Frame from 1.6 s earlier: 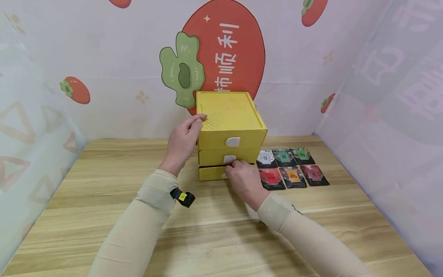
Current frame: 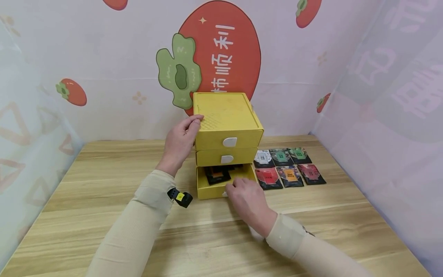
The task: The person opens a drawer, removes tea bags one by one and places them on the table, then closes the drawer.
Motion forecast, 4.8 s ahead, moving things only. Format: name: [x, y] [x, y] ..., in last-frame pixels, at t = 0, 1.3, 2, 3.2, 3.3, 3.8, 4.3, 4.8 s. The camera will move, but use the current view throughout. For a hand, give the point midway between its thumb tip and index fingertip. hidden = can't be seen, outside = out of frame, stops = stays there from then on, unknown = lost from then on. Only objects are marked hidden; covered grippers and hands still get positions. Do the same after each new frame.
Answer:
yellow drawer with white handle: [224, 183] [228, 193] [230, 198] [230, 201] stops
right hand: [228, 190] [230, 210] [230, 220] [234, 219] [236, 210] [245, 185] [243, 182] [239, 179]

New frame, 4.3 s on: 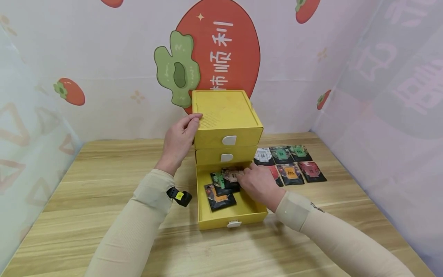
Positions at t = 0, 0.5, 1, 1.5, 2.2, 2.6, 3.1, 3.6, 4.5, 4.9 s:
beige and black tea bag: [234, 178] [234, 175] [230, 174] [230, 178] [245, 180] [261, 179] [275, 185] [281, 189] [278, 200] [277, 200]
right hand: [243, 180] [239, 177] [234, 178] [232, 180] [253, 186] [268, 187] [284, 187] [286, 192] [285, 209] [284, 208]

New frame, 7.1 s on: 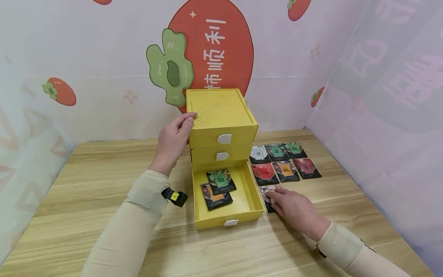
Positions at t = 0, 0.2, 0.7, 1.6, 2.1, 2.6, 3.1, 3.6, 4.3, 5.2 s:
green and black tea bag: [221, 181] [221, 181] [221, 181] [219, 181] [219, 181] [220, 180] [220, 182] [242, 181] [297, 182] [298, 195]
right hand: [267, 200] [267, 199] [261, 182] [223, 186] [220, 190] [221, 187] [229, 183] [249, 181] [306, 186] [307, 202]

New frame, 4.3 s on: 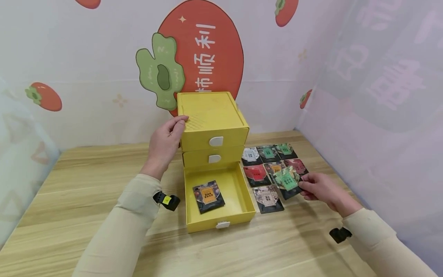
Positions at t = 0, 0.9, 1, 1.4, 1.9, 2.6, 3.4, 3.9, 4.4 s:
green and black tea bag: [288, 182] [289, 195] stops
right hand: [297, 186] [298, 201] [298, 201] [299, 201] [299, 200] [296, 195] [293, 192] [278, 175] [235, 177]

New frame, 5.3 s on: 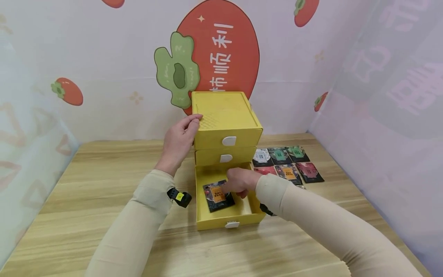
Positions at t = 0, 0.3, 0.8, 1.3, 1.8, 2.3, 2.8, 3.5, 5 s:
orange and black tea bag: [219, 195] [217, 197] [211, 198] [209, 198] [207, 200] [214, 187] [241, 179] [304, 176] hidden
right hand: [224, 195] [219, 195] [214, 197] [213, 196] [210, 196] [222, 183] [246, 173] [306, 169] unknown

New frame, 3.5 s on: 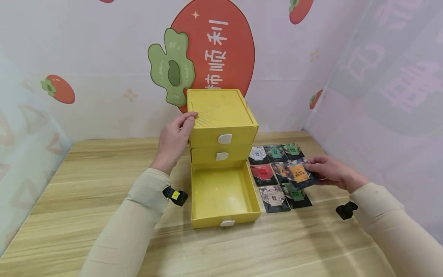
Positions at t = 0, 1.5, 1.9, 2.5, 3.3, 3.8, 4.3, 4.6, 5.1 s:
orange and black tea bag: [300, 173] hidden hidden [319, 193] stops

